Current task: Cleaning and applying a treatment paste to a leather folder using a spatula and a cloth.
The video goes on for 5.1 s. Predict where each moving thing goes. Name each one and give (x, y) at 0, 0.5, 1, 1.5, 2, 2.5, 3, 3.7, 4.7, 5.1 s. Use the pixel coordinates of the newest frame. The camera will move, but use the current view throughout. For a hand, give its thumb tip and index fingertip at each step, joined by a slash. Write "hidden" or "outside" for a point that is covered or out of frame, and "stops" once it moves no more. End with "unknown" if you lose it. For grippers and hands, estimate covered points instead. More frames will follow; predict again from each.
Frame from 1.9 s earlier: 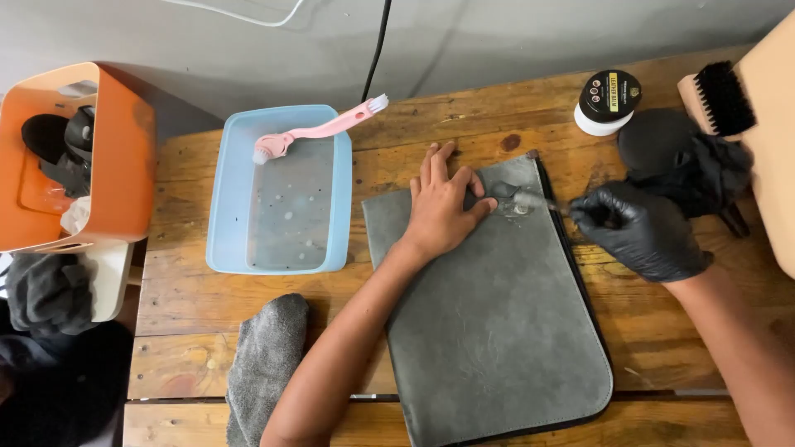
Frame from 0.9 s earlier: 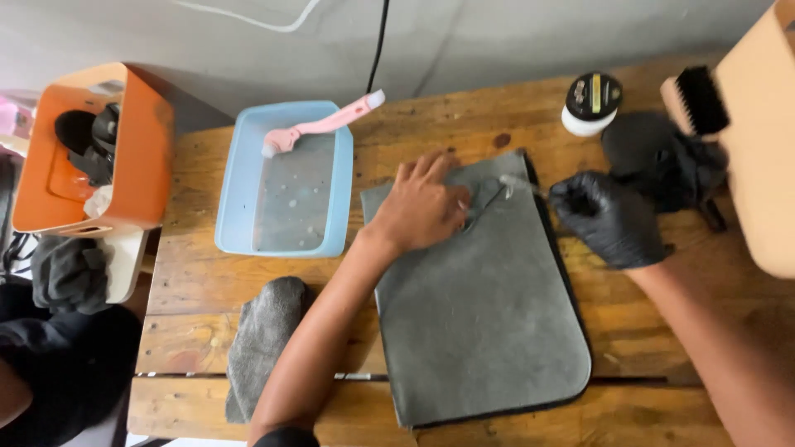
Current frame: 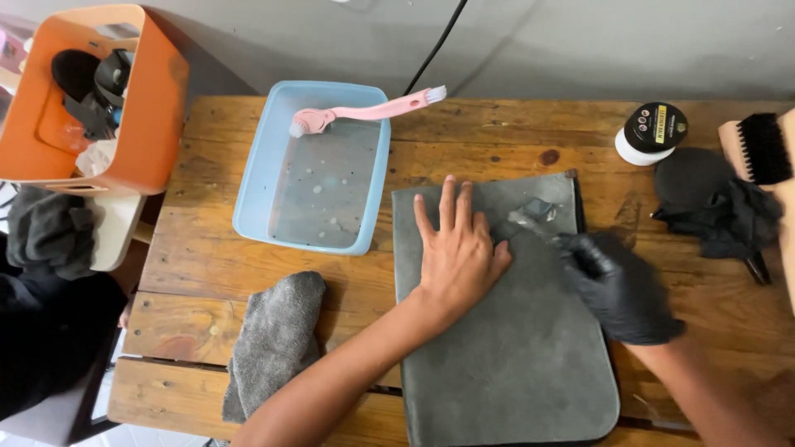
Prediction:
small clear-handled brush (spatula-like applicator): (544, 232) (533, 242) (533, 233) (526, 244) (531, 235) (522, 239) (534, 234) (526, 235) (519, 253) (555, 219)
left hand: (503, 244)/(474, 227) (501, 248)/(477, 227) (501, 248)/(477, 232) (500, 250)/(477, 234) (498, 250)/(475, 229) (498, 252)/(476, 233) (497, 249)/(473, 226) (495, 254)/(476, 240) (486, 246)/(470, 238) (495, 253)/(475, 241)
right hand: (566, 258)/(561, 243) (553, 271)/(549, 253) (552, 269)/(551, 254) (552, 266)/(548, 246) (553, 262)/(547, 241) (543, 268)/(536, 241) (552, 262)/(552, 252) (542, 259)/(542, 241) (538, 281)/(533, 264) (574, 249)/(574, 228)

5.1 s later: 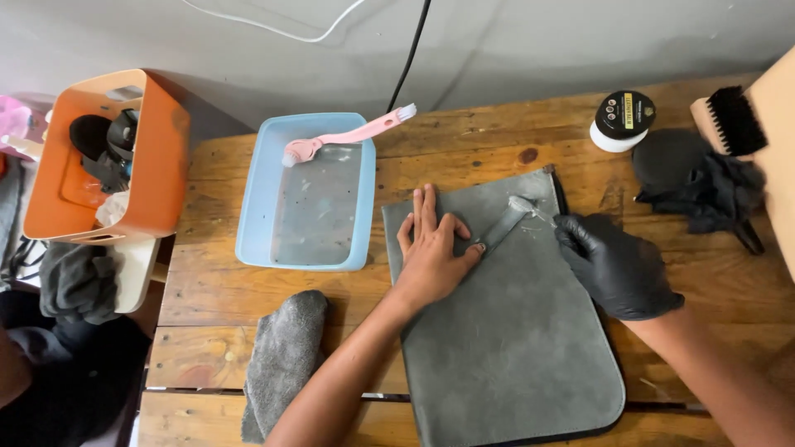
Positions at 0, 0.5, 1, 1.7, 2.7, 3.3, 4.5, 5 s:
small clear-handled brush (spatula-like applicator): (542, 215) (532, 231) (555, 203) (573, 203) (569, 204) (575, 203) (588, 186) (587, 185)
left hand: (484, 253)/(464, 243) (482, 252)/(462, 242) (505, 227)/(490, 219) (523, 216)/(503, 215) (517, 214)/(502, 210) stops
right hand: (564, 241)/(562, 222) (545, 260)/(544, 232) (576, 224)/(575, 210) (596, 226)/(586, 212) (589, 223)/(591, 211) (595, 225)/(593, 209) (610, 211)/(608, 192) (614, 209)/(605, 194)

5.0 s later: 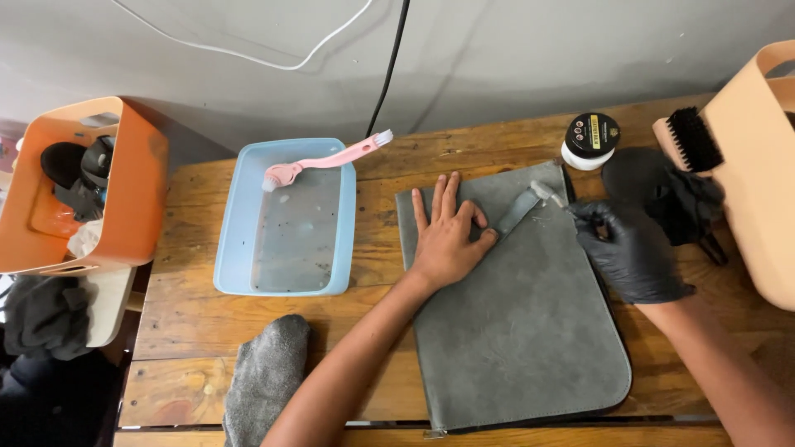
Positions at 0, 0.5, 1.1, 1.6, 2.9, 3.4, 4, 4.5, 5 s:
small clear-handled brush (spatula-like applicator): (559, 201) (556, 201) (539, 221) (520, 242) (309, 193) (296, 190) (538, 210) (536, 216) (537, 231)
left hand: (492, 234)/(478, 230) (492, 234)/(477, 229) (492, 233)/(480, 232) (495, 236)/(480, 225) (492, 227)/(474, 209) (486, 232)/(471, 216) (492, 232)/(475, 229) stops
right hand: (586, 223)/(576, 209) (579, 223)/(569, 204) (563, 245)/(557, 230) (526, 269)/(527, 259) (350, 214)/(345, 210) (332, 198)/(336, 197) (563, 225)/(550, 209) (559, 230)/(548, 221) (561, 242)/(560, 240)

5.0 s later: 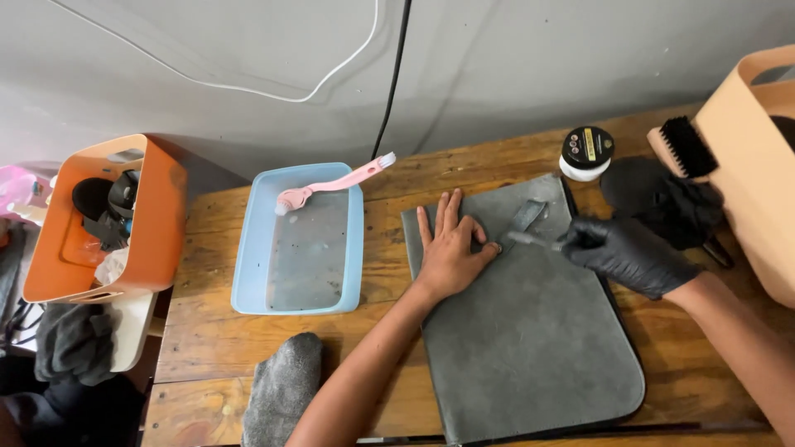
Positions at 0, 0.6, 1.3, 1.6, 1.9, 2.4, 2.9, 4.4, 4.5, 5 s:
small clear-handled brush (spatula-like applicator): (542, 243) (540, 237) (541, 235) (539, 238) (548, 226) (543, 235) (547, 230) (537, 241) (536, 240) (530, 235)
right hand: (566, 253)/(565, 251) (557, 257)/(556, 252) (560, 257)/(557, 245) (562, 253)/(559, 242) (566, 244)/(565, 236) (567, 251)/(565, 241) (569, 245)/(570, 240) (558, 263)/(556, 240) (551, 251)/(556, 252) (545, 255)/(546, 234)

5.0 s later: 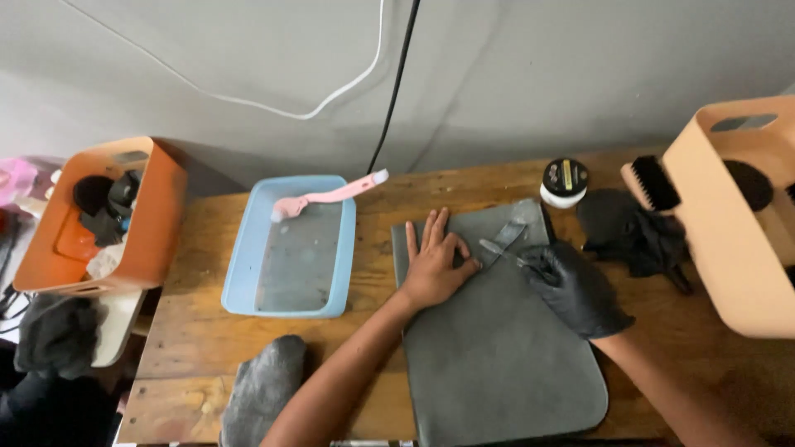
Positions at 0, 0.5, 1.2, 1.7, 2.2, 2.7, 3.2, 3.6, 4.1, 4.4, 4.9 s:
small clear-handled brush (spatula-like applicator): (509, 255) (517, 256) (499, 272) (501, 275) (509, 266) (528, 245) (534, 240) (514, 264) (530, 240) (528, 246) (509, 266)
right hand: (522, 274)/(525, 254) (534, 275)/(537, 259) (508, 295)/(517, 296) (512, 299)/(518, 298) (519, 289)/(524, 286) (536, 264)/(541, 261) (548, 262)/(550, 266) (519, 288)/(522, 278) (540, 261)/(549, 255) (547, 267)/(549, 270) (518, 283)/(531, 285)

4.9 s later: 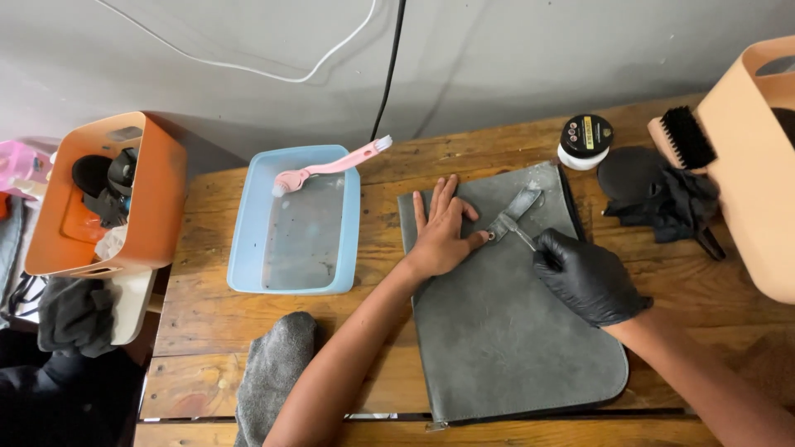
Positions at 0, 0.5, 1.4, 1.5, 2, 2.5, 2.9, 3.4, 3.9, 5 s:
small clear-handled brush (spatula-like applicator): (523, 235) (509, 251) (526, 231) (552, 201) (551, 200) (552, 200) (522, 228) (509, 239) (510, 235) (523, 248)
left hand: (488, 235)/(471, 222) (488, 237)/(469, 221) (490, 236)/(468, 225) (490, 235)/(469, 225) (488, 234)/(469, 224) (486, 238)/(470, 221) (484, 237)/(468, 219) (488, 238)/(467, 215) (487, 238)/(468, 216) (505, 227)/(475, 157)
right hand: (533, 252)/(546, 254) (519, 278)/(527, 276) (537, 255)/(537, 245) (570, 220)/(574, 217) (566, 221)/(566, 212) (560, 222)/(569, 219) (531, 245)/(539, 235) (517, 259)/(527, 254) (527, 250)/(535, 241) (544, 262)/(538, 253)

